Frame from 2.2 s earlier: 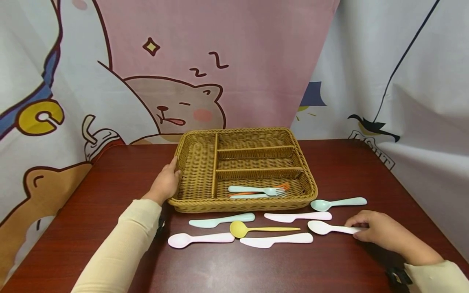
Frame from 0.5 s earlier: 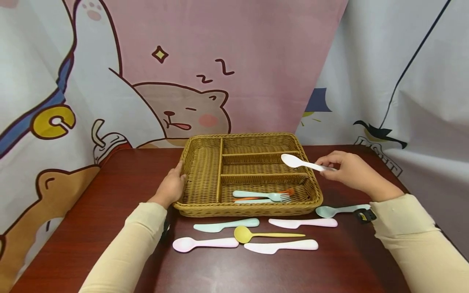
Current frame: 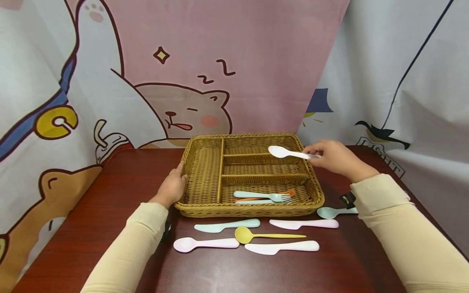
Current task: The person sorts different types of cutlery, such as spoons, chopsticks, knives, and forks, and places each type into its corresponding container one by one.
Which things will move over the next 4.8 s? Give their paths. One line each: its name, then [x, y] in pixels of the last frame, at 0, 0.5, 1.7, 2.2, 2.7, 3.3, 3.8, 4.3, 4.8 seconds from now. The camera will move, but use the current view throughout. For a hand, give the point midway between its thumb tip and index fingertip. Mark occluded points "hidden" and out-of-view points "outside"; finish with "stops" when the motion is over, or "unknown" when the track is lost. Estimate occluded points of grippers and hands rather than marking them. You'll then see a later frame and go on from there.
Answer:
white plastic spoon: [292, 154] [280, 148] [261, 145] [258, 149] [259, 152] hidden hidden hidden hidden
right hand: [311, 157] [297, 150] [279, 146] [276, 148] [275, 150] [277, 145] [284, 138] [304, 139] [323, 154]

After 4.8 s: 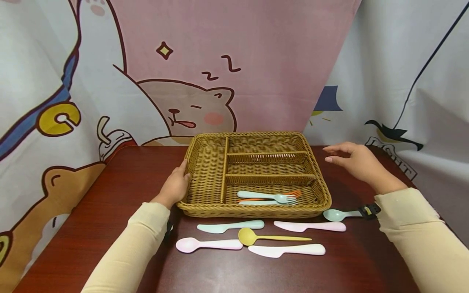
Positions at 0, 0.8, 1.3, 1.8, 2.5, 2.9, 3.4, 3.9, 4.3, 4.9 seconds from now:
mint green plastic spoon: [350, 214] [350, 214] [350, 214] [356, 216] [355, 214] [356, 213] [364, 203] [366, 188] [350, 175] [320, 154]
right hand: [331, 154] [358, 190] [369, 209] [369, 219] [368, 218] [369, 216] [378, 208] [374, 192] [357, 178] [329, 160]

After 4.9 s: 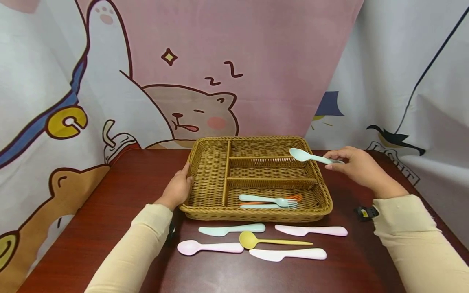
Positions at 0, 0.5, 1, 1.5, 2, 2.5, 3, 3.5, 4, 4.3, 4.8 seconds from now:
mint green plastic spoon: [315, 158] [292, 151] [279, 149] [269, 150] [265, 151] stops
right hand: [330, 164] [308, 158] [296, 154] [287, 153] [283, 152] [283, 153] [282, 154] [281, 153] [280, 149] [279, 145] [279, 144]

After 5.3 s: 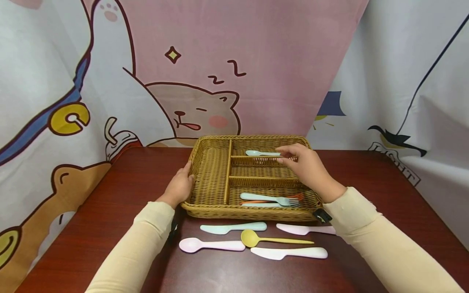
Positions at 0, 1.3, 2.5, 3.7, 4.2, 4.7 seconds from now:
yellow plastic spoon: [274, 239] [274, 239] [274, 240] [273, 240] [270, 237] [267, 222]
right hand: [282, 155] [281, 221] [286, 242] [291, 242] [288, 240] [287, 224]

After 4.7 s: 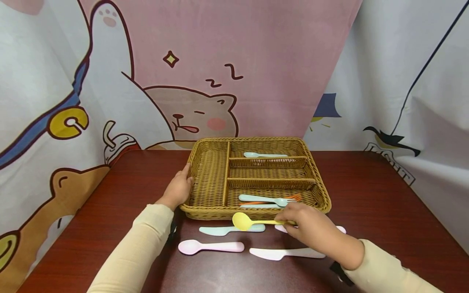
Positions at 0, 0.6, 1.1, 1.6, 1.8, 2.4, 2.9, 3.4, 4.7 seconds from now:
yellow plastic spoon: [265, 222] [270, 189] [271, 161] [264, 151] [264, 148] [262, 147] [262, 150] [262, 153] [260, 154]
right hand: [285, 224] [293, 192] [293, 163] [284, 154] [284, 151] [281, 149] [280, 151] [281, 152] [272, 146]

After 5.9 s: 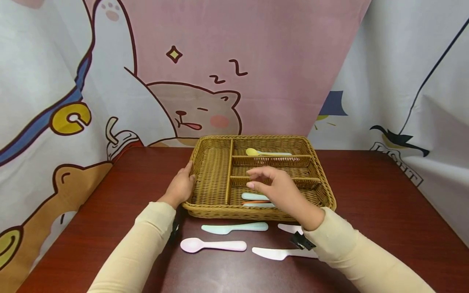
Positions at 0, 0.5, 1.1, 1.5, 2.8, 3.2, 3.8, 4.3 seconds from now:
pink plastic spoon: [213, 245] [213, 245] [213, 245] [213, 245] [212, 245] [212, 239] [218, 217] [236, 187]
right hand: [252, 181] [237, 209] [228, 237] [228, 245] [232, 249] [233, 243] [241, 220] [257, 189]

